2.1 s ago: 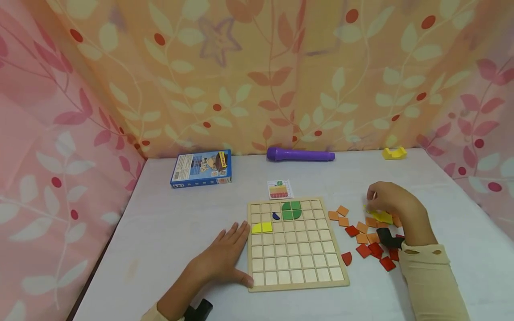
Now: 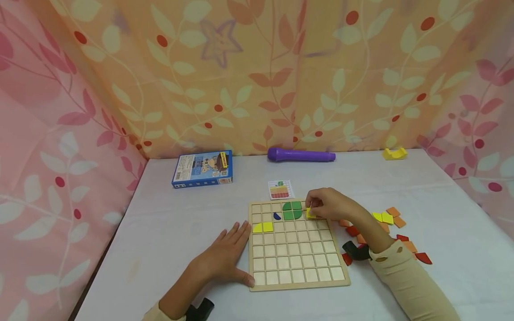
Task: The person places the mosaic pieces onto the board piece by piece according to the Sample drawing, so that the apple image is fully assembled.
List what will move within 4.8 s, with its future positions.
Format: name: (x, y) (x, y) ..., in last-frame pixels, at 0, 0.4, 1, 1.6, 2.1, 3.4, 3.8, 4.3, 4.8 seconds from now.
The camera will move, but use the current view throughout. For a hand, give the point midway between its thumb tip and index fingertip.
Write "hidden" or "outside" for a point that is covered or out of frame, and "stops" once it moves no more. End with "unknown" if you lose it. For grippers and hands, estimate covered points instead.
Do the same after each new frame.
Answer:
yellow square tile: (310, 213) (292, 221) (278, 227) stops
yellow quarter-circle tile: (377, 217) (377, 217) (377, 217) (377, 217) hidden (362, 208) (353, 206) (318, 215) (292, 223)
right hand: (309, 212) (289, 221) (277, 227) (294, 226) (372, 215) (360, 209) (351, 207) (319, 215) (292, 224)

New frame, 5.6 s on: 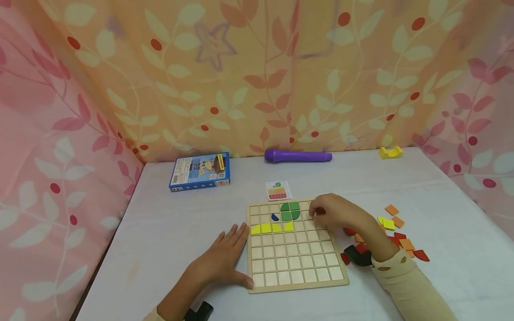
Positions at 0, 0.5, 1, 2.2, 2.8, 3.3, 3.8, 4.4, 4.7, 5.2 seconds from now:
yellow square tile: (389, 225) (385, 222) (382, 220) (326, 217) (299, 225) stops
yellow quarter-circle tile: (381, 220) (381, 220) (381, 220) (381, 220) (381, 220) (381, 220) (382, 221) (383, 222) (371, 217) (365, 216)

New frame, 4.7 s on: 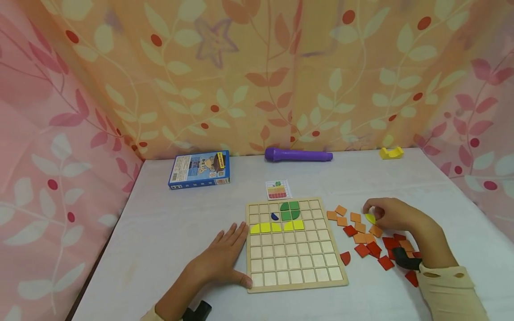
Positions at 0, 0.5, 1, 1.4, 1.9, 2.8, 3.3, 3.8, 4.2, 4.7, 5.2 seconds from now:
yellow quarter-circle tile: (371, 218) (365, 216) (361, 215) (362, 213) (336, 216) (309, 224) stops
orange square tile: (332, 216) (332, 216) (332, 216) (332, 216) (332, 216) (332, 216) (332, 216) (332, 214) (331, 213) (308, 221) (285, 233)
right hand: (371, 222) (367, 220) (361, 221) (360, 219) (338, 221) (317, 221) (334, 216) (329, 218) (329, 218) (304, 227) (283, 238)

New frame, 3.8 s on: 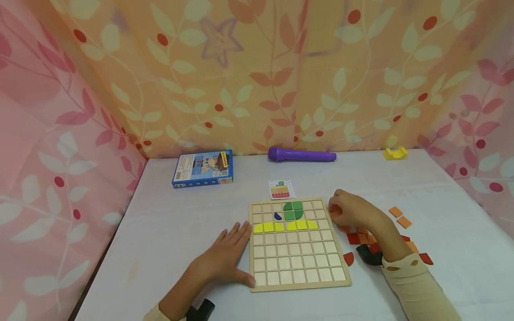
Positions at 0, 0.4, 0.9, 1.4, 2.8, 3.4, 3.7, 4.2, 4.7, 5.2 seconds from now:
orange square tile: (335, 214) (334, 213) (311, 221) (288, 233) (258, 239) stops
orange square tile: (343, 210) (343, 210) (343, 210) (343, 210) (343, 210) (333, 203) (333, 203) (333, 200) (312, 203) (285, 218)
right hand: (332, 218) (332, 218) (307, 227) (286, 237) (296, 226) (329, 206) (329, 205) (328, 204) (309, 206) (281, 221)

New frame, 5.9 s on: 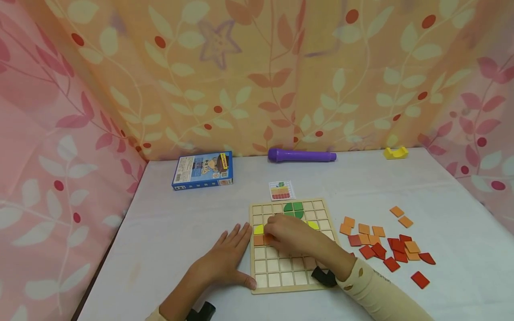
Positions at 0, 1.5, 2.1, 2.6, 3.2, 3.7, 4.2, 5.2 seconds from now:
orange square tile: (345, 229) hidden (354, 233) (351, 233) (346, 233) (319, 237) (289, 237) (281, 239)
right hand: (268, 243) (332, 234) (358, 239) (355, 239) (349, 238) (323, 240) (290, 241) (328, 224)

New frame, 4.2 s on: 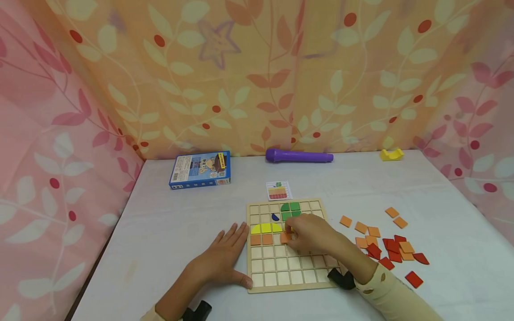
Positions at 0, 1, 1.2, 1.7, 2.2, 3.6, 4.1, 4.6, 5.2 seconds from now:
orange square tile: (345, 221) (345, 220) (344, 220) (337, 218) (330, 214) (323, 213) (301, 223) (291, 236) (290, 237)
right hand: (287, 240) (325, 224) (344, 220) (338, 221) (329, 216) (327, 213) (307, 224) (295, 236) (321, 231)

